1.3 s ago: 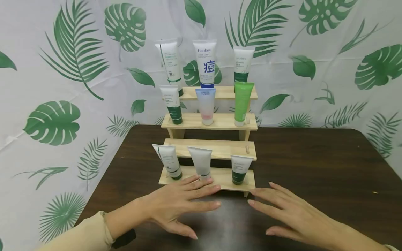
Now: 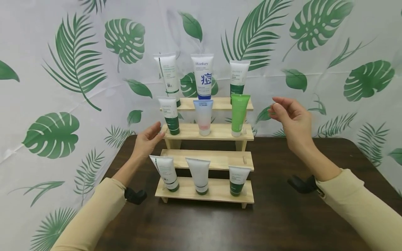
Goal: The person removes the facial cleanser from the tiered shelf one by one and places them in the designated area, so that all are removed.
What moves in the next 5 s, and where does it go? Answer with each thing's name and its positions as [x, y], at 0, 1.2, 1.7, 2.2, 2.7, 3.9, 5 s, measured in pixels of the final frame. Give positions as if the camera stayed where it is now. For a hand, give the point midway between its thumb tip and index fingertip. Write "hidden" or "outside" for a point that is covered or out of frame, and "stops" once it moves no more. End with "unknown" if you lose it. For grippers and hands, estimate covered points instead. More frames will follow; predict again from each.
small white and dark green cleanser tube: [238, 79] [237, 80] [238, 79] [268, 83] [293, 111] [277, 157] [276, 161]
right hand: [274, 102] [243, 79] [243, 81] [271, 82] [296, 111] [280, 154] [279, 158]

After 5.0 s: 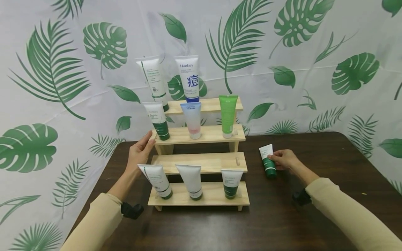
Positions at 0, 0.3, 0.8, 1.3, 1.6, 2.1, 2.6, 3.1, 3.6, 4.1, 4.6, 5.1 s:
right hand: [272, 157] [273, 157] [274, 158] [276, 158] [279, 147] [274, 101] [237, 64] [206, 61] [198, 64] [195, 67] [195, 68] [199, 63]

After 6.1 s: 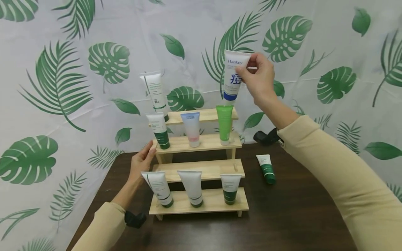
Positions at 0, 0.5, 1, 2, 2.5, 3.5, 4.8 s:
white and blue Hankey cleanser tube: [234, 77] [266, 96] [285, 131] [288, 167] stops
right hand: [241, 64] [273, 84] [291, 117] [291, 153] [288, 155] [288, 156] [290, 158]

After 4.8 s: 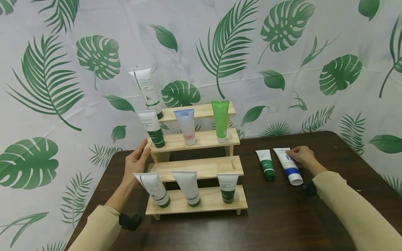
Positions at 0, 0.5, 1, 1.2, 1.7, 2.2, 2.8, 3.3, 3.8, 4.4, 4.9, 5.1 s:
right hand: [291, 153] [296, 141] [289, 104] [278, 93] [239, 69] [192, 68] [173, 79] [166, 81] [156, 80] [151, 80] stops

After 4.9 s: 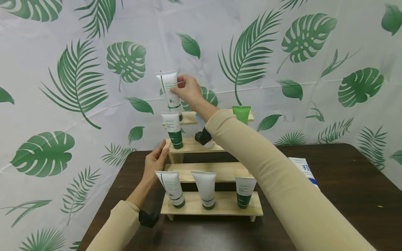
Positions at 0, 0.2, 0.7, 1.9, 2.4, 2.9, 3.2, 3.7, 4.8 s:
large white cleanser tube with green stripe and cap: [170, 93] [170, 93] [171, 94] [194, 86] [228, 77] [264, 77] [283, 88] [309, 114] hidden
right hand: [174, 85] [174, 85] [175, 86] [199, 74] [234, 66] [272, 67] [291, 77] [317, 103] unknown

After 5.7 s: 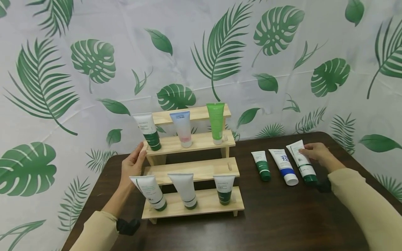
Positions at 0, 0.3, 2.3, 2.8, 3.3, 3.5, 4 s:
right hand: [305, 150] [304, 151] [306, 152] [307, 153] [309, 155] [310, 152] [296, 128]

